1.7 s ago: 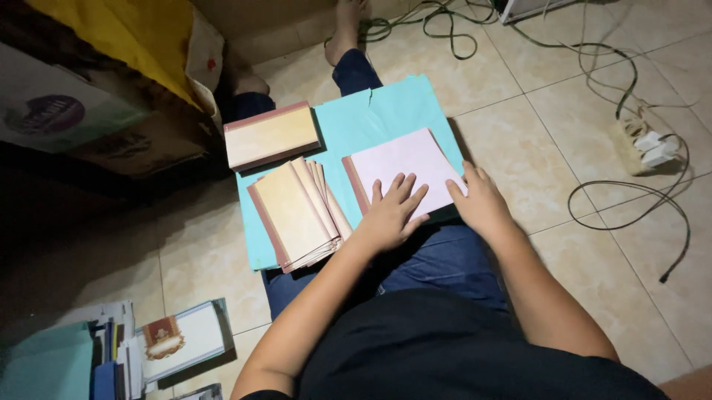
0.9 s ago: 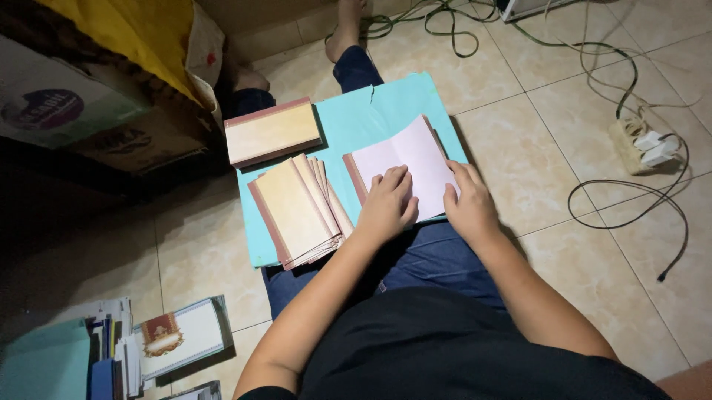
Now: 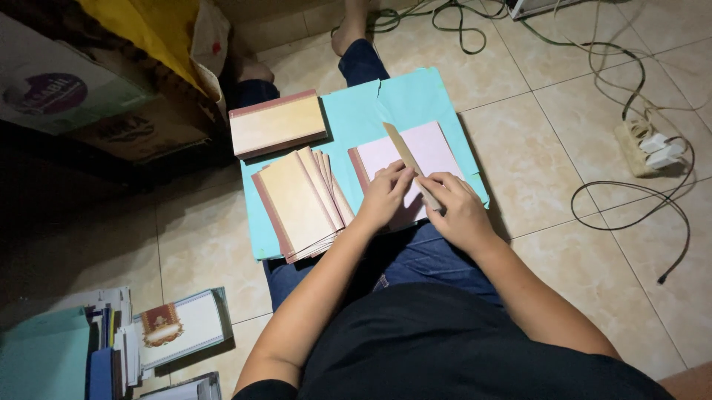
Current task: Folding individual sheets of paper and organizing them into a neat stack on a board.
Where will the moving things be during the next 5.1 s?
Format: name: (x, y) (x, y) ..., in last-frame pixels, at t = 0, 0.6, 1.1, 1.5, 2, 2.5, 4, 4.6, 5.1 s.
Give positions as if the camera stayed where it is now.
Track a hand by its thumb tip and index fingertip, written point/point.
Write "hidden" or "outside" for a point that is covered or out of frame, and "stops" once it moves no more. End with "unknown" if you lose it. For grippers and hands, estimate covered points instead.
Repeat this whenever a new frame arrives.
cream and maroon card sheet with pale pink inside: (398, 176) (386, 178) (388, 182) (389, 183) (387, 183) (389, 184) (392, 185) (388, 186) (388, 180)
left hand: (414, 166)/(420, 173) (383, 178)/(361, 146) (400, 167)/(396, 140) (393, 164)/(381, 140) (394, 160)/(386, 139) (394, 162)/(391, 140) (401, 161)/(391, 136) (398, 156)/(391, 133) (428, 220)/(407, 175)
right hand: (427, 203)/(418, 180) (412, 199)/(403, 175) (426, 192)/(402, 171) (423, 192)/(404, 168) (412, 175)/(400, 151) (407, 164)/(396, 142) (429, 203)/(411, 181) (426, 201)/(414, 177) (403, 150)/(392, 130)

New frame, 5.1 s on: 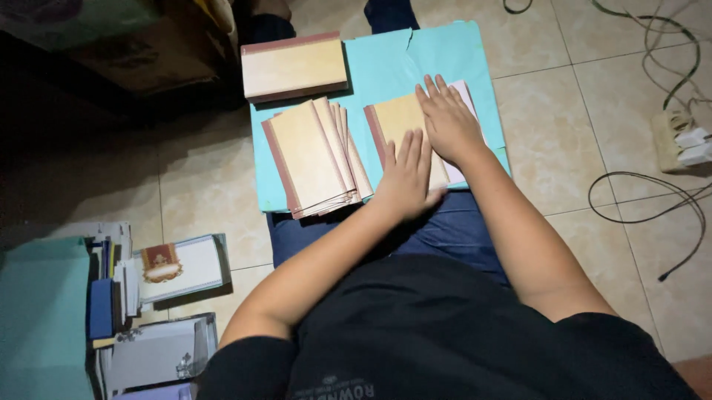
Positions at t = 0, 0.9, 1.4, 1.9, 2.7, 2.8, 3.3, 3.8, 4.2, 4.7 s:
cream and maroon card sheet with pale pink inside: (406, 144) (303, 155) stops
cream and maroon card sheet with pale pink inside: (463, 98) (463, 98) (437, 130) (409, 142) stops
left hand: (443, 191)/(427, 140) (425, 172)/(421, 136) (440, 165)/(437, 132) (377, 135)/(362, 104) (421, 124)/(414, 97) (422, 124)/(414, 97) (423, 119)/(425, 91) (421, 118)/(416, 90) (420, 120)/(415, 92) (425, 120)/(426, 92)
right hand: (426, 113)/(417, 89) (451, 167)/(494, 126) (475, 142)/(476, 122) (431, 165)/(426, 150) (447, 172)/(432, 145) (445, 158)/(432, 132) (450, 168)/(439, 141) (446, 152)/(429, 126) (437, 119)/(425, 92) (447, 148)/(436, 121)

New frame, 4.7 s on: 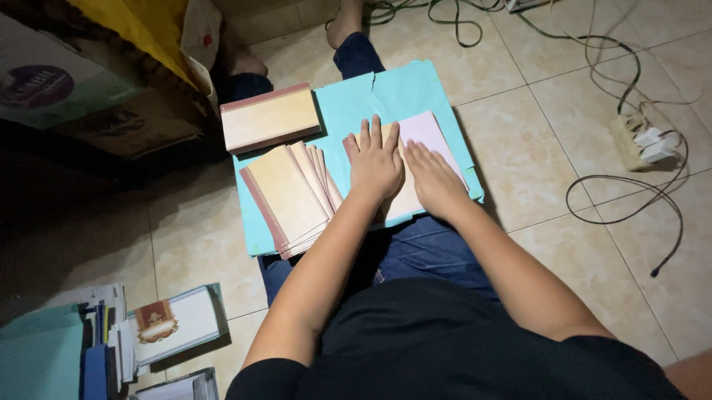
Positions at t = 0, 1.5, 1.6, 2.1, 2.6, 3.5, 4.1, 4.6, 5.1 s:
cream and maroon card sheet with pale pink inside: (385, 176) (385, 177) (384, 176) (384, 182) (291, 193) (288, 199) stops
cream and maroon card sheet with pale pink inside: (425, 134) (425, 134) (425, 134) (425, 134) (425, 134) (425, 134) (380, 168) (364, 167) (370, 168)
cream and maroon card sheet with pale pink inside: hidden hidden hidden hidden hidden hidden (427, 134) (413, 151) (422, 134)
left hand: (395, 151)/(393, 125) (394, 152)/(386, 128) (394, 149)/(385, 125) (414, 238)/(408, 191) (323, 221)/(330, 197) (424, 206)/(414, 163) (424, 206)/(410, 169) (390, 162)/(398, 151) (392, 174)/(391, 145)
right hand: (419, 174)/(405, 150) (405, 150)/(393, 129) (412, 164)/(400, 142) (421, 181)/(408, 161) (417, 182)/(409, 162) (445, 180)/(468, 161) (444, 183)/(436, 167) (409, 205)/(409, 174) (415, 199)/(399, 178)

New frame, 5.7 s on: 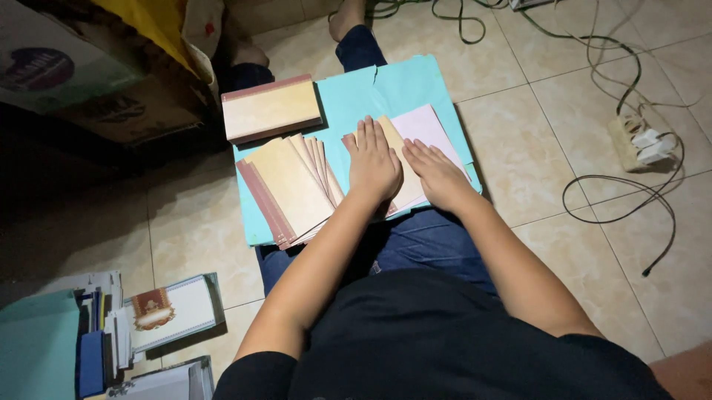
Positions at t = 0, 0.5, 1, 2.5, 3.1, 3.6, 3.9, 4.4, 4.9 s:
left hand: (391, 151)/(377, 125) (390, 149)/(380, 123) (391, 144)/(387, 117) (392, 144)/(388, 117) (394, 144)/(389, 117) (393, 145)/(390, 118) (400, 145)/(388, 118) stops
right hand: (425, 172)/(401, 151) (405, 139)/(385, 119) (415, 153)/(398, 129) (414, 147)/(395, 125) (416, 151)/(392, 129) (420, 160)/(402, 137) (426, 171)/(407, 148) (423, 155)/(402, 134) (429, 166)/(409, 144)

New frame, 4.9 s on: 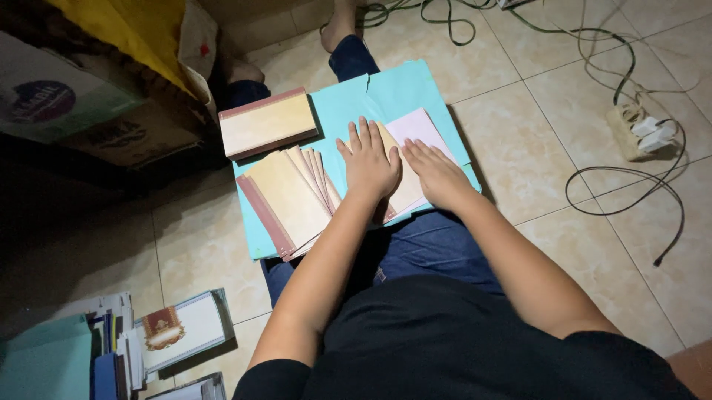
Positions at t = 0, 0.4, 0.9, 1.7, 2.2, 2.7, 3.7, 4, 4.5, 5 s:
cream and maroon card sheet with pale pink inside: (387, 177) (388, 176) (386, 177) (314, 168) (296, 196) stops
cream and maroon card sheet with pale pink inside: (417, 131) (417, 131) (417, 131) (417, 131) (412, 161) (409, 160) (387, 176) stops
left hand: (395, 149)/(372, 125) (393, 148)/(372, 125) (390, 150)/(380, 127) (333, 215)/(339, 188) (384, 203)/(376, 176) (419, 188)/(415, 160) (396, 157)/(389, 131) (389, 155)/(378, 131) (390, 155)/(382, 130) (391, 158)/(390, 132)
right hand: (423, 170)/(402, 150) (426, 175)/(404, 154) (406, 149)/(385, 131) (441, 169)/(453, 152) (452, 167)/(466, 151) (465, 156)/(457, 144) (413, 165)/(394, 144) (427, 190)/(405, 168) (419, 177)/(402, 155) (412, 167)/(398, 145)

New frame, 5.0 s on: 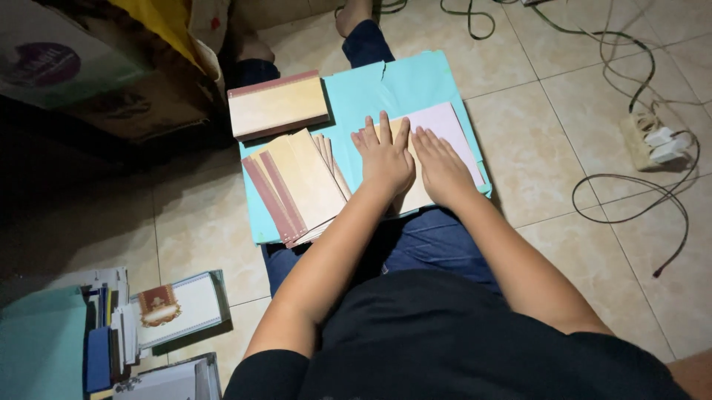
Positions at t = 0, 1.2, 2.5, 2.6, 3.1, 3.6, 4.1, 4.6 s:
cream and maroon card sheet with pale pink inside: (395, 169) (398, 170) (299, 185) stops
cream and maroon card sheet with pale pink inside: (439, 126) (439, 126) (439, 126) (439, 126) (450, 141) (407, 158) (396, 160) (398, 159)
left hand: (405, 149)/(405, 123) (405, 153)/(397, 124) (360, 199)/(340, 177) (366, 179)/(355, 166) (436, 180)/(432, 152) (411, 164)/(410, 129) (418, 156)/(410, 127) (411, 155)/(405, 125)
right hand: (425, 160)/(413, 137) (419, 139)/(405, 119) (453, 163)/(482, 145) (454, 164)/(481, 150) (467, 157)/(468, 147) (439, 193)/(417, 179) (439, 185)/(421, 162) (433, 164)/(421, 139)

